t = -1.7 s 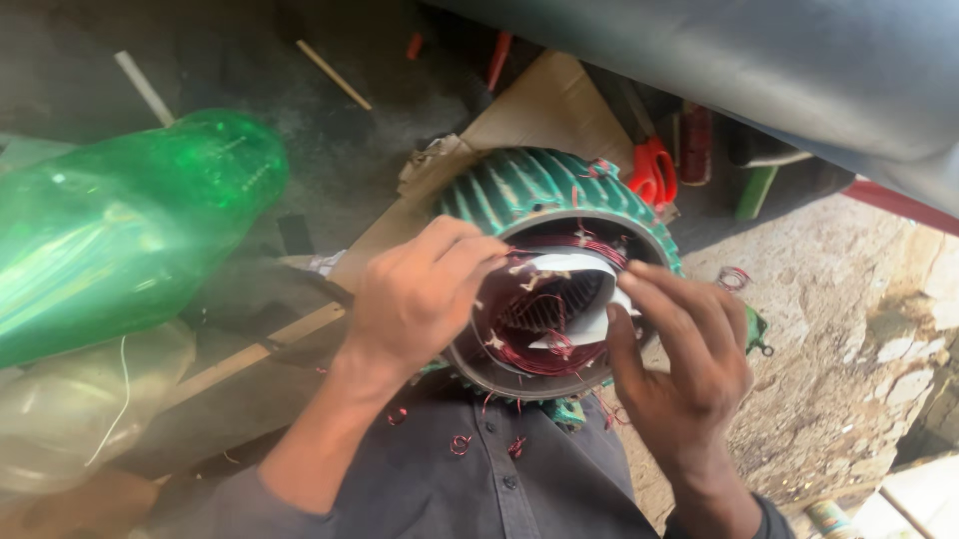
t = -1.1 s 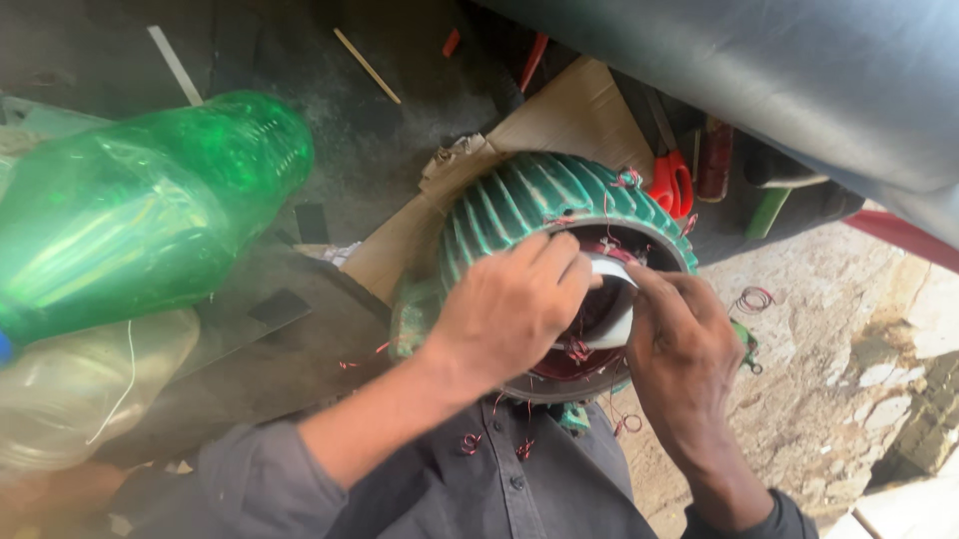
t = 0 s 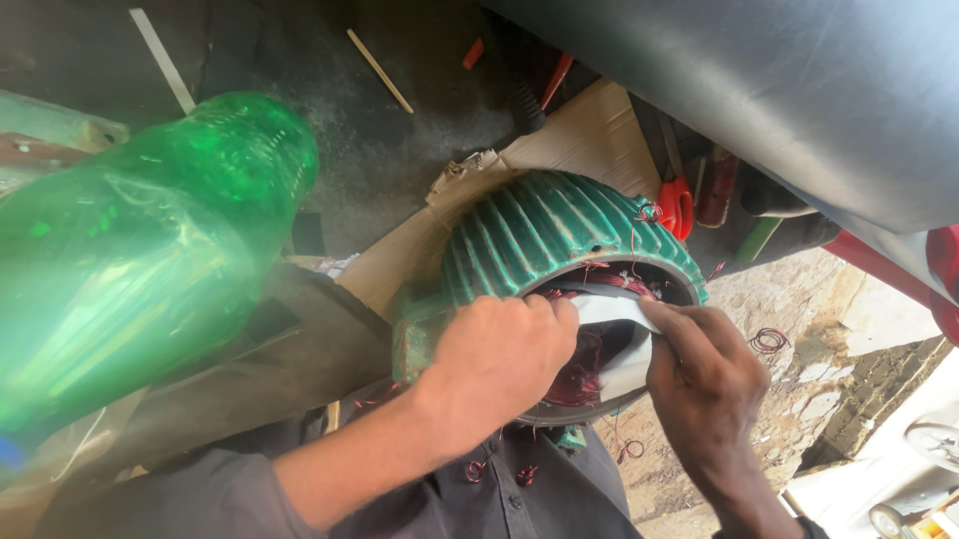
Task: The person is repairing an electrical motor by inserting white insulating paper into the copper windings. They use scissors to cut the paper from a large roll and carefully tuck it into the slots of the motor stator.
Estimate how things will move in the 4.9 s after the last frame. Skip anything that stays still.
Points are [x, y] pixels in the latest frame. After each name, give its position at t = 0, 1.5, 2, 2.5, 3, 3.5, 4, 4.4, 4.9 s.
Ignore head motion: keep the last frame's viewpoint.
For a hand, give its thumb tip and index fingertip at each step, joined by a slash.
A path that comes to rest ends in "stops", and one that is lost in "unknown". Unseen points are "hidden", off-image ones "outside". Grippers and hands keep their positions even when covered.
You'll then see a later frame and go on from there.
white insulating paper strip: [622, 329] [639, 366] [638, 352] [640, 345] [625, 364] [638, 367] [657, 395] [623, 397] [605, 393]
left hand: [544, 330]/[539, 327] [588, 267]/[586, 254] [461, 367]/[436, 352] [480, 437]/[487, 426] [599, 326]/[605, 304] [589, 365]/[602, 336] [587, 361]/[592, 341] [580, 370]/[586, 343] [584, 372]/[582, 351]
right hand: [664, 329]/[648, 303] [669, 339]/[671, 322] [666, 335]/[672, 321] [668, 328]/[673, 317] [661, 340]/[668, 321] [676, 358]/[663, 311] [701, 356]/[701, 345] [666, 363]/[679, 351] [652, 331]/[670, 353]

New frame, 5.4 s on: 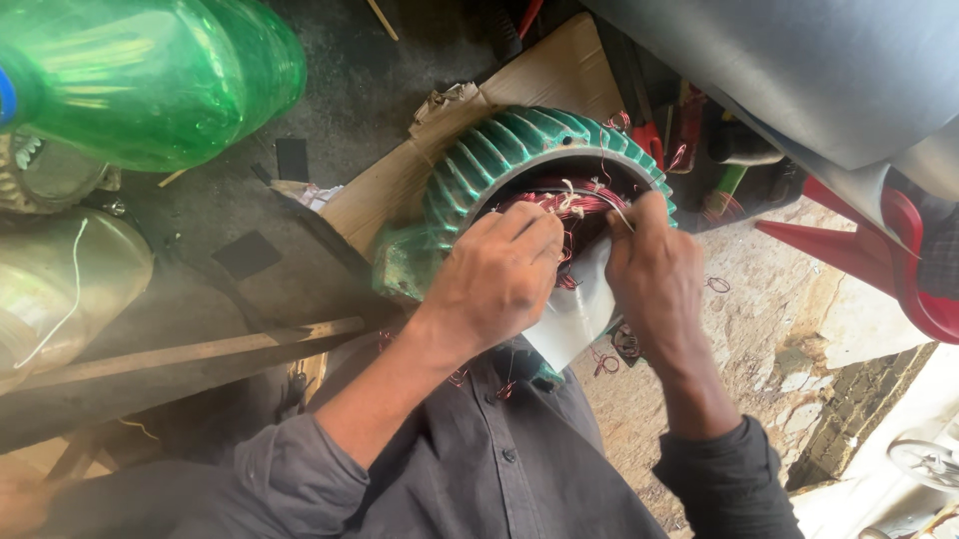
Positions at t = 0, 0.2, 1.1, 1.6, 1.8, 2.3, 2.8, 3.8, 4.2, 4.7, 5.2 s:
white insulating paper strip: [577, 311] [595, 292] [603, 256] [596, 249] [592, 254] [602, 237] [595, 247] [605, 257] [609, 244] stops
left hand: [554, 259]/[560, 243] [557, 258]/[559, 234] [555, 254]/[556, 238] [552, 255]/[554, 228] [552, 249]/[556, 220] [556, 256]/[563, 239] [510, 225]/[474, 148] [549, 183]/[558, 176] [514, 231]/[484, 144] [506, 216]/[486, 136] [510, 214]/[481, 134]
right hand: [610, 208]/[633, 218] [615, 219]/[626, 213] [606, 205]/[571, 188] [609, 196]/[587, 167] [610, 187]/[578, 177] [618, 182]/[584, 187] [596, 186]/[566, 185] [618, 195]/[600, 169] [595, 183]/[558, 179] [601, 177]/[557, 186] [571, 190]/[554, 197]

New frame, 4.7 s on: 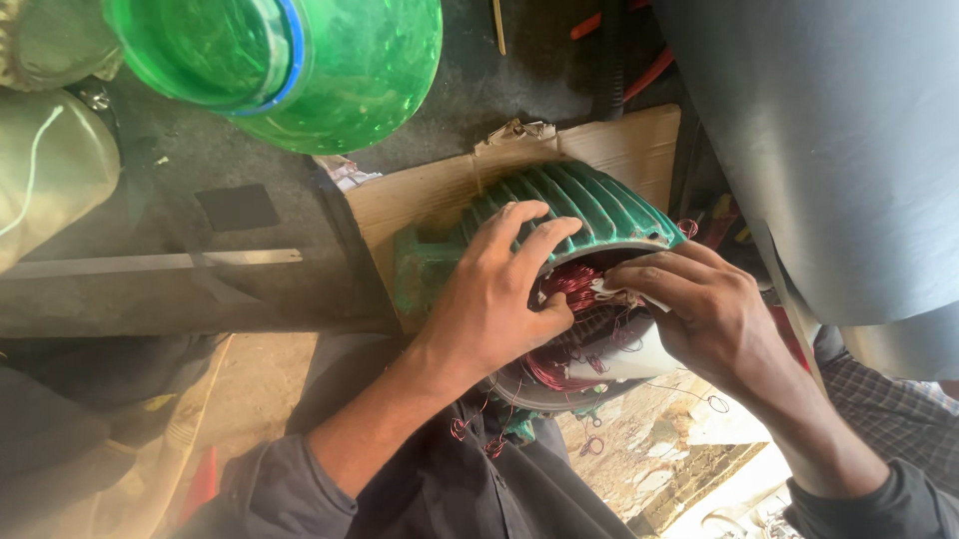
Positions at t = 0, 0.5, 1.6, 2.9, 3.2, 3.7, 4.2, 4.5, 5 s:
white insulating paper strip: [641, 353] [645, 353] [634, 379] [648, 356] [637, 368] [639, 367] [633, 360] [633, 363] [639, 372]
left hand: [555, 295]/[571, 217] [559, 295]/[568, 213] [641, 296]/[626, 286] [554, 292]/[559, 211] [558, 293]/[559, 212] [567, 292]/[565, 209] [617, 258]/[610, 258] [587, 260]/[586, 262] [584, 282]/[573, 277]
right hand: [653, 289]/[610, 283] [621, 290]/[600, 289] [663, 299]/[649, 282] [636, 288]/[604, 278] [637, 281]/[599, 266] [625, 298]/[618, 262] [651, 291]/[645, 272] [669, 307]/[661, 291] [650, 297]/[623, 279]

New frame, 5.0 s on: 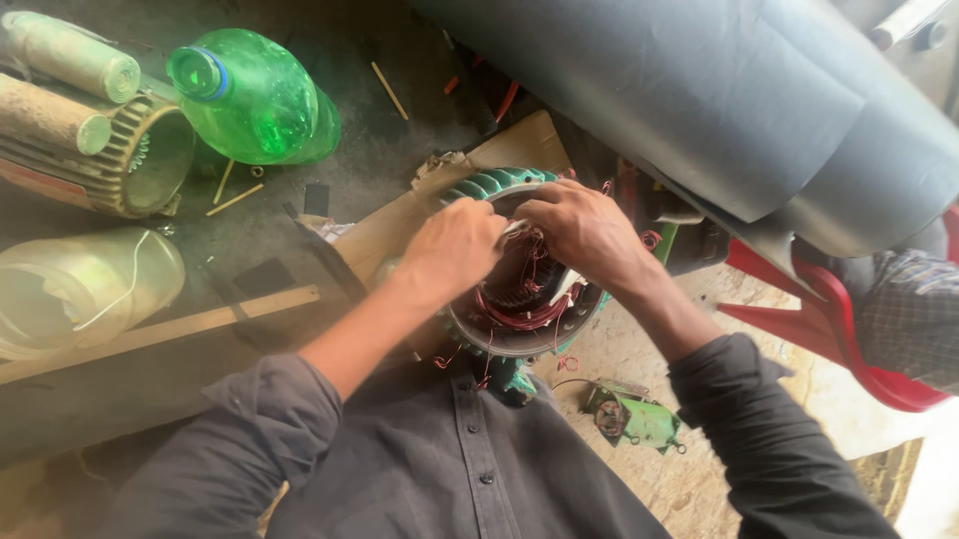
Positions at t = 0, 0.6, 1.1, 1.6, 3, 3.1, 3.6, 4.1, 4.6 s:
white insulating paper strip: [566, 281] [575, 289] [577, 279] [599, 257] [550, 256] [554, 262] [564, 253] [536, 209] [566, 201]
left hand: [498, 232]/[494, 235] [499, 236]/[517, 228] [456, 254]/[460, 231] [463, 254]/[456, 227] [483, 237]/[464, 247] [480, 237]/[461, 244] [485, 233]/[466, 240] [514, 230]/[502, 214] [517, 212]/[527, 207]
right hand: [541, 219]/[513, 211] [554, 229]/[530, 220] [541, 229]/[522, 215] [535, 201]/[519, 210] [502, 227]/[509, 212] [526, 196]/[520, 203] [548, 202]/[542, 206] [558, 208]/[559, 203] [569, 208]/[566, 186]

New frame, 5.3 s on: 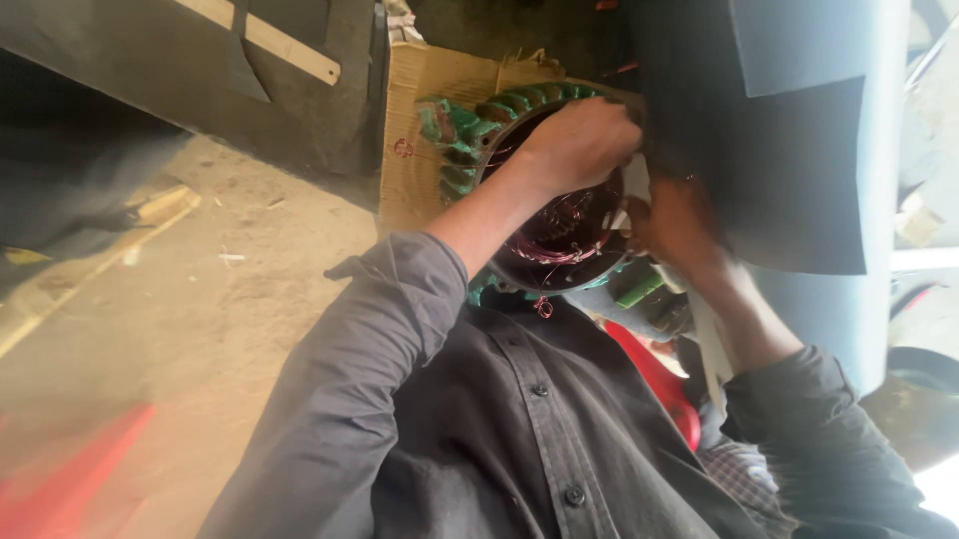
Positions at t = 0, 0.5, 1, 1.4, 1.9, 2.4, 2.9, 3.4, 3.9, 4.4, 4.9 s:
white insulating paper strip: [635, 186] [642, 174] [631, 188] [628, 180] [624, 199] [611, 202] [632, 188] [668, 201] stops
red-handled scissors: hidden hidden hidden hidden hidden hidden hidden [627, 230] [634, 222] [614, 291] [597, 349]
left hand: [625, 142]/[628, 146] [629, 142]/[626, 144] [618, 153]/[624, 153] [627, 138]/[614, 146] [620, 142]/[609, 146] [594, 127]/[587, 119] [566, 152]/[558, 152] [542, 330]/[548, 316] [545, 359]/[551, 348] [517, 355]/[522, 341] [693, 356]/[646, 311]
right hand: [630, 201]/[643, 169] [646, 186]/[654, 198] [628, 208]/[633, 198] [624, 187]/[636, 173] [628, 188]/[632, 176] [635, 164]/[642, 155] [625, 185]/[641, 184] [595, 323]/[595, 311] [647, 225]/[650, 216] [655, 222]/[655, 212] [625, 396]/[615, 391]

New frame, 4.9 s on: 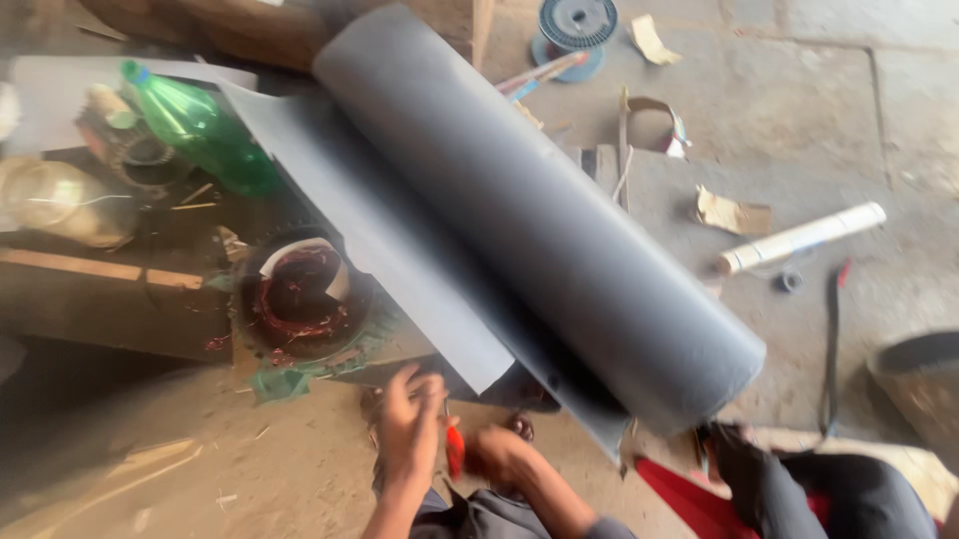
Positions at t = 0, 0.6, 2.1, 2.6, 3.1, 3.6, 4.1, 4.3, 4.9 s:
red-handled scissors: [454, 442] [534, 499] [500, 444] [500, 449] [506, 445] [496, 417] [489, 394] [486, 382] [472, 355]
large gray roll of insulating paper: [539, 217] [558, 232] [555, 234] [563, 246] [557, 242] [558, 237] [558, 233] [555, 232] [542, 225]
left hand: [434, 378]/[417, 364] [440, 388]/[450, 385] [445, 398]/[411, 368] [447, 398]/[411, 366] [448, 396]/[410, 366] [454, 392]/[417, 363] [454, 385]/[414, 355] [462, 381]/[422, 351] [460, 379]/[422, 350]
right hand: [452, 469]/[445, 468] [542, 497]/[521, 501] [535, 437]/[521, 482] [534, 441]/[520, 476] [533, 445]/[529, 471] [528, 413]/[529, 445] [514, 386]/[521, 418] [507, 371]/[515, 410] [481, 340]/[486, 379]

